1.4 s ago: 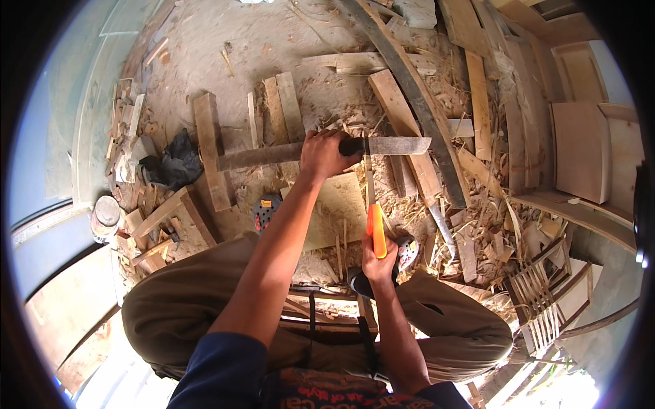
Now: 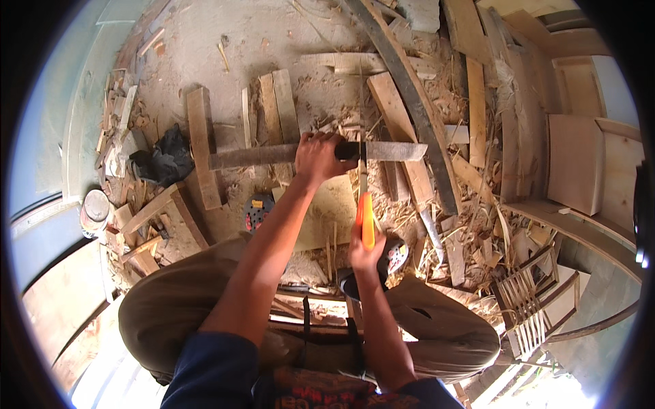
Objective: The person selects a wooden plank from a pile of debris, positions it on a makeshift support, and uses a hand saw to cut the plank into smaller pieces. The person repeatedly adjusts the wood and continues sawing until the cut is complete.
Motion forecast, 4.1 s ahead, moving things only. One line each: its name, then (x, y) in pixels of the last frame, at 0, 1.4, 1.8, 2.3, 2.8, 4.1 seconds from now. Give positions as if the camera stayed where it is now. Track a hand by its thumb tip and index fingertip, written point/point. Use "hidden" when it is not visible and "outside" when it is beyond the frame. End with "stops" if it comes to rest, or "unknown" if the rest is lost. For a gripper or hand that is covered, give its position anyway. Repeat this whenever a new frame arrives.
hand saw with orange handle: (363, 188) (362, 218) (361, 213) (364, 182) (360, 196) (364, 223)
left hand: (353, 159)/(340, 142) (338, 138)/(329, 148) stops
right hand: (351, 236)/(351, 236) (355, 254)/(357, 248) (355, 250)/(355, 250) (353, 233)/(354, 235) (351, 243)/(352, 245) (362, 255)/(362, 244)

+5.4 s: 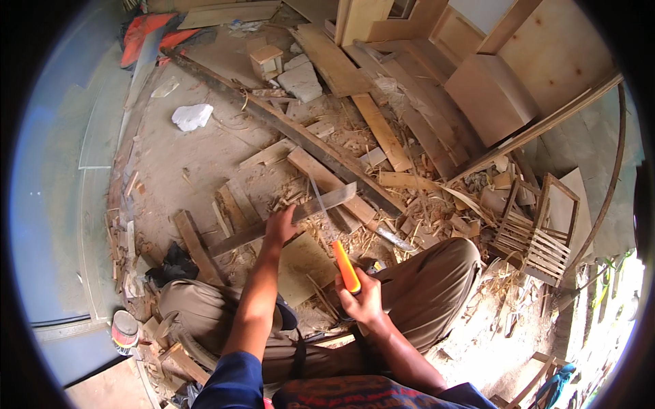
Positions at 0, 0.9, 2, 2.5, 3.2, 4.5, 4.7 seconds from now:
hand saw with orange handle: (332, 233) (330, 246) (326, 246) (326, 246) (330, 251) (335, 249) (321, 226)
left hand: (294, 224)/(290, 202) (295, 234)/(275, 208) (293, 199)/(291, 213) (294, 198)/(293, 216) (293, 196)/(288, 208) (294, 196)/(288, 210) (296, 202)/(290, 215)
right hand: (337, 285)/(341, 277) (334, 278)/(337, 274) (333, 280)/(340, 293) (333, 283)/(338, 295) (343, 287)/(345, 297) (340, 274)/(340, 274) (332, 259)/(337, 269)

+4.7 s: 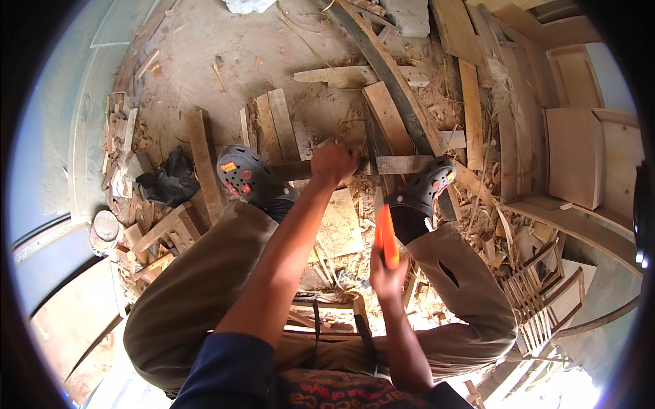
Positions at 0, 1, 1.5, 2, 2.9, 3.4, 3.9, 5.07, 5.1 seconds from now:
hand saw with orange handle: (381, 202) (388, 227) (386, 174) (378, 193) (384, 234) (394, 250) (382, 204) (385, 210) (386, 190)
right hand: (377, 248)/(376, 261) (382, 261)/(380, 267) (374, 221)/(376, 231) (373, 242)/(374, 245) (383, 269)/(389, 262) (391, 286)/(387, 290) (385, 250)/(387, 253) (382, 265)/(385, 264) (379, 244)/(382, 244)

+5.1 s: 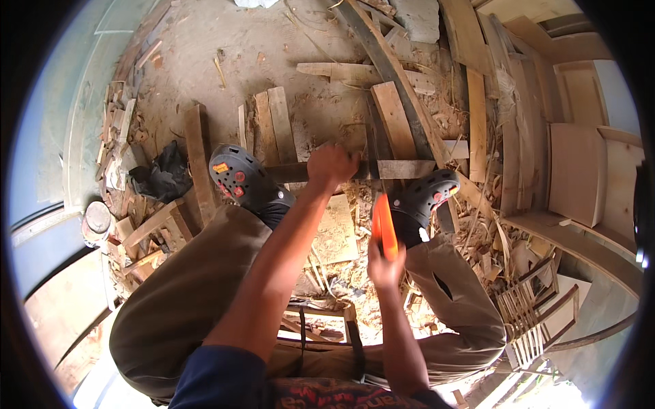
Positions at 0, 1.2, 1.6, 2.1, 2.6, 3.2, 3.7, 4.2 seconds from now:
hand saw with orange handle: (381, 194) (383, 206) (379, 204) (375, 186) (373, 228) (381, 215) (382, 176) (378, 202)
right hand: (370, 250)/(374, 250) (371, 256)/(373, 268) (375, 250)/(374, 253) (366, 229)/(368, 235) (365, 266)/(369, 260) (376, 261)/(382, 250) (371, 233)/(372, 232) (371, 252)/(378, 245)

